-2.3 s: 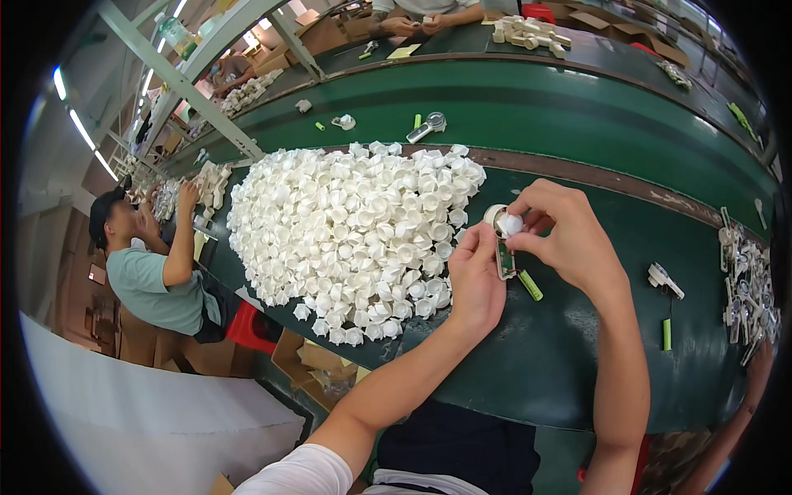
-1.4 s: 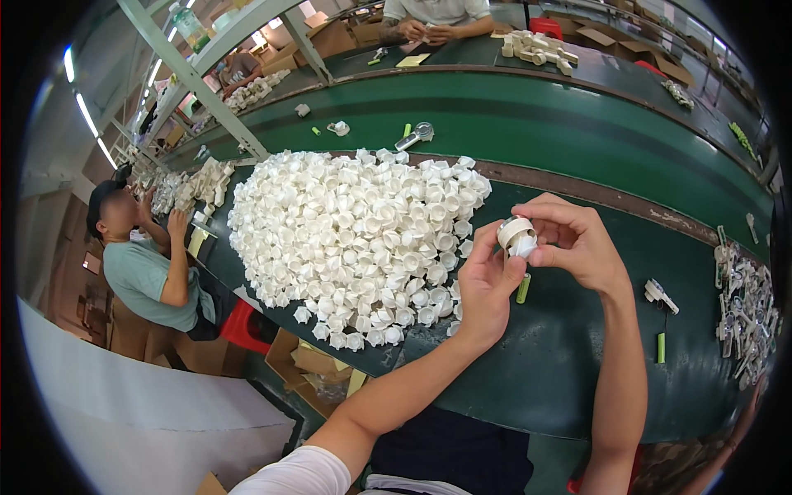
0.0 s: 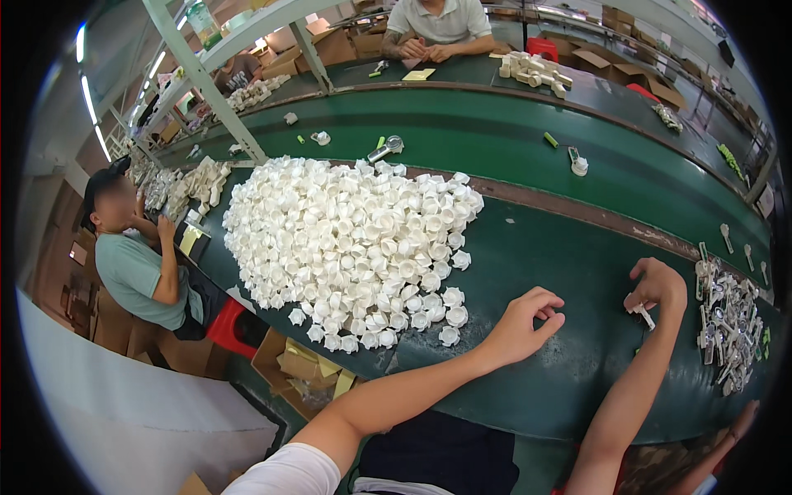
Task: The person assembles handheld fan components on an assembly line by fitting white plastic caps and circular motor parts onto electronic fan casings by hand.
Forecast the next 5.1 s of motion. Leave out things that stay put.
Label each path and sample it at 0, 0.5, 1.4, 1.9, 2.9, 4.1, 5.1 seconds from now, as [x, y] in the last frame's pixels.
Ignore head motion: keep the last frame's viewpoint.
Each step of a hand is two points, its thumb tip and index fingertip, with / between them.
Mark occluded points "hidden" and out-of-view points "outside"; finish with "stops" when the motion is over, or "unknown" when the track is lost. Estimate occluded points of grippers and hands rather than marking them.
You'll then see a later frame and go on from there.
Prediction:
fan casing with green battery: [642, 312] [538, 289] [575, 345] [522, 290] [516, 267] [564, 199] [542, 150]
white plastic fan cap: [460, 260] [460, 260] [478, 267] [545, 255] [520, 260] [577, 195] [548, 160]
left hand: [559, 319]/[562, 304] [552, 295]/[560, 286] [576, 361]/[594, 329] [526, 297]/[523, 281] [505, 259]/[512, 254] [533, 277]/[509, 245] [569, 374]/[554, 375]
right hand: [630, 310]/[638, 279] [543, 274]/[531, 261] [482, 276]/[484, 266] [539, 253]/[550, 243] [514, 273]/[512, 250] [577, 214]/[595, 214] [464, 287]/[459, 267]

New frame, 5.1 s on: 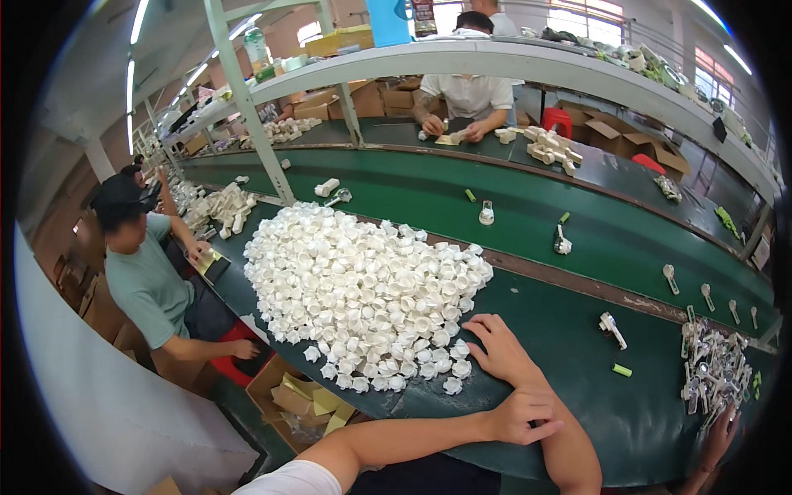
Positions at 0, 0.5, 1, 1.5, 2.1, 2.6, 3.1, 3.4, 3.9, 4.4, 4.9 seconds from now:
fan casing with green battery: [613, 329] [613, 329] [613, 329] [613, 329] [613, 329] [613, 329] [571, 336] [519, 355] [524, 361] [519, 347] [504, 340]
white plastic fan cap: hidden hidden [471, 332] [521, 315] [509, 300] [545, 298] [577, 295] [533, 317] [568, 305] [567, 314] [554, 305]
left hand: [558, 421]/[544, 422] [562, 418]/[538, 419] [563, 410]/[539, 413] [564, 386]/[545, 393] [564, 385]/[543, 392] [562, 374]/[541, 385] [546, 340]/[537, 326] [546, 337]/[525, 310] [539, 331]/[541, 326] [540, 329]/[538, 309] [531, 335]/[535, 326]
right hand: [470, 345]/[467, 326] [464, 355]/[463, 346] [478, 337]/[477, 336] [527, 315]/[531, 324] [507, 318]/[506, 296] [606, 298]/[606, 286] [585, 296]/[584, 284] [532, 321]/[526, 304] [563, 304]/[567, 293] [569, 318]/[572, 306] [549, 320]/[555, 305]

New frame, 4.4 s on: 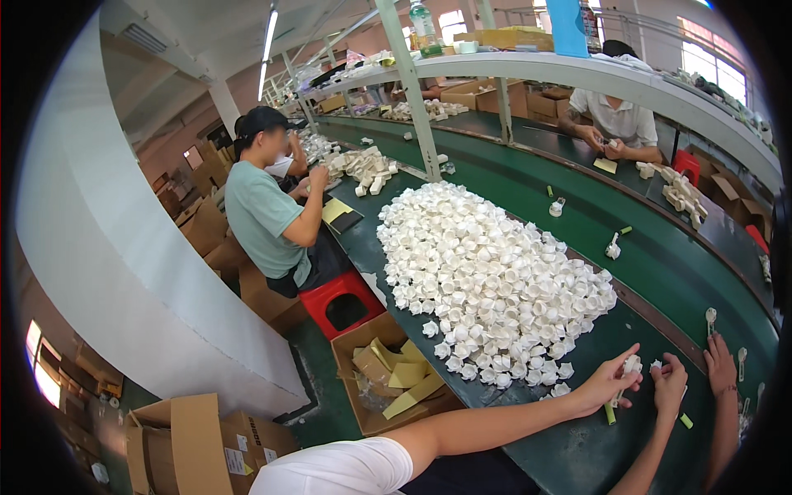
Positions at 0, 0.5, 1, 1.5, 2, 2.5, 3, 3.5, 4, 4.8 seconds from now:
fan casing with green battery: [625, 377] [615, 367] [632, 355] [632, 350] [632, 350] [624, 349] [632, 343] [635, 336] [626, 340] [672, 261]
white plastic fan cap: [656, 366] [652, 351] [627, 357] [627, 354] [623, 353] [625, 355] [625, 355] [634, 357] [637, 355] hidden
fan casing with green battery: [682, 396] [682, 396] [682, 396] [682, 396] [682, 396] [682, 396] [682, 396] [682, 396] [682, 396] [668, 413]
left hand: [635, 370]/[639, 351] [625, 373]/[630, 366] [617, 372]/[626, 357] [612, 370]/[621, 358] [612, 372]/[623, 355] [615, 369]/[624, 351] [630, 361]/[625, 341] [632, 371]/[629, 344] [634, 371]/[630, 342] [636, 408]/[643, 382]
right hand: [656, 371]/[662, 360] [644, 364]/[653, 352] [623, 367]/[632, 351] [618, 366]/[630, 350] [618, 362]/[627, 349] [618, 362]/[631, 350] [624, 366]/[632, 348] [638, 361]/[635, 335] [644, 356]/[638, 346] [669, 405]/[685, 392]

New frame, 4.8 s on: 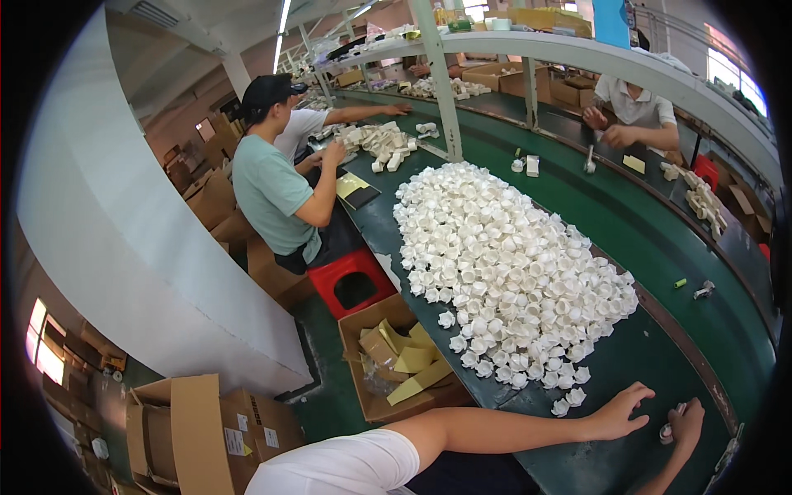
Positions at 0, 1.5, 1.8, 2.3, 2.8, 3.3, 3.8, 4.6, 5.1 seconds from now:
fan casing with green battery: [671, 426] [635, 455] [639, 396] [627, 381] [634, 374] [640, 368] [633, 366] [650, 370] [688, 337]
white plastic fan cap: hidden [624, 370] [640, 370] [664, 367] [654, 369] [658, 371] [646, 369] [660, 373] [701, 339]
left hand: [643, 418]/[652, 393] [627, 470]/[648, 457] [638, 404]/[648, 388] [623, 390]/[632, 372] [637, 368]/[638, 363] [639, 372]/[640, 355] [635, 367]/[633, 355] [641, 383]/[646, 357] [642, 391]/[642, 356]
right hand: [671, 417]/[688, 406] [612, 369]/[613, 377] [643, 379]/[652, 376] [642, 378]/[650, 370] [631, 381]/[640, 370] [637, 384]/[644, 370] [630, 377]/[639, 364] [646, 378]/[648, 354] [691, 380]/[712, 368]

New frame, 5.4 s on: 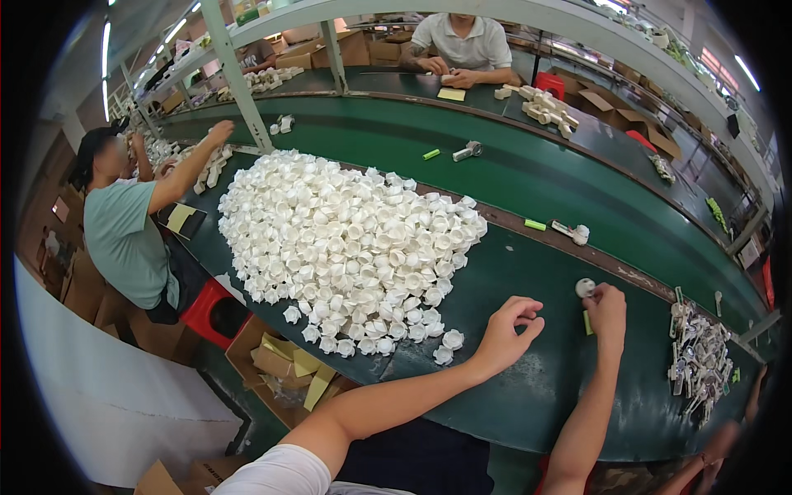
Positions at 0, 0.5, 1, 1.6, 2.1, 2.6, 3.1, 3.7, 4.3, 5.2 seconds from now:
fan casing with green battery: [590, 290] [512, 303] [531, 320] [550, 322] [542, 301] [530, 288] [544, 282] [519, 281] [513, 283] [490, 157]
white plastic fan cap: hidden hidden hidden [496, 312] [526, 291] [548, 274] [556, 282] [530, 288] [521, 287] [480, 149]
left hand: [538, 322]/[538, 304] [521, 296]/[509, 277] [543, 319]/[553, 266] [565, 324]/[567, 284] [554, 306]/[548, 281] [543, 297]/[535, 281] [545, 292]/[542, 277] [529, 296]/[525, 271] [525, 299]/[520, 277] [532, 314]/[525, 291]
right hand: [584, 306]/[593, 292] [533, 314]/[528, 310] [489, 327]/[481, 319] [475, 316]/[467, 296] [550, 289]/[547, 282] [561, 271]/[559, 262] [559, 290]/[563, 269] [529, 299]/[534, 280] [530, 291]/[526, 274] [537, 167]/[557, 170]

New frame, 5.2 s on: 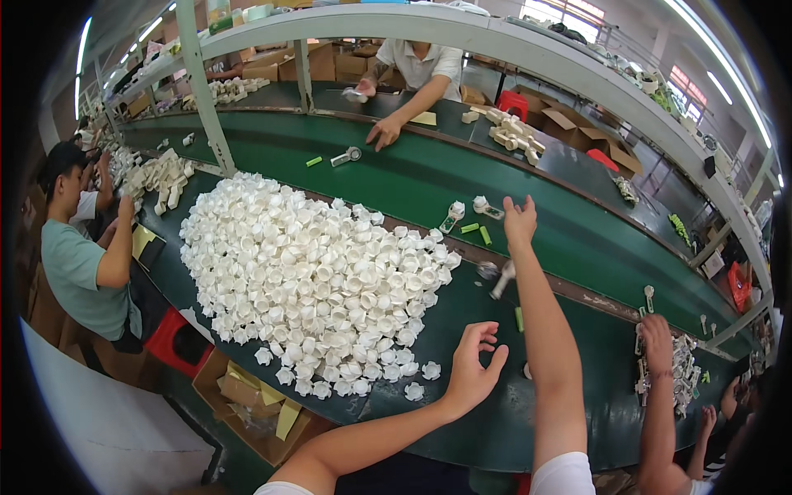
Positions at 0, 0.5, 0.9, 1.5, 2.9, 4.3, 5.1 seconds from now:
fan casing with green battery: [502, 281] [502, 281] [497, 262] [491, 368] [497, 350] [521, 352] [518, 343]
round silver fan grille: [486, 269] [486, 269] [486, 269] [486, 269] [494, 257] [529, 340] [520, 346]
left hand: [503, 348]/[496, 327] [513, 361]/[511, 347] [496, 337]/[487, 321] [503, 342]/[501, 337] [507, 352]/[503, 326] [510, 353]/[511, 323] [504, 345]/[512, 344]
right hand: [505, 198]/[524, 199] [459, 274]/[458, 249] [493, 282]/[497, 277] [501, 278]/[493, 272] [497, 259]/[494, 251] [519, 354]/[529, 323] [515, 364]/[527, 331]

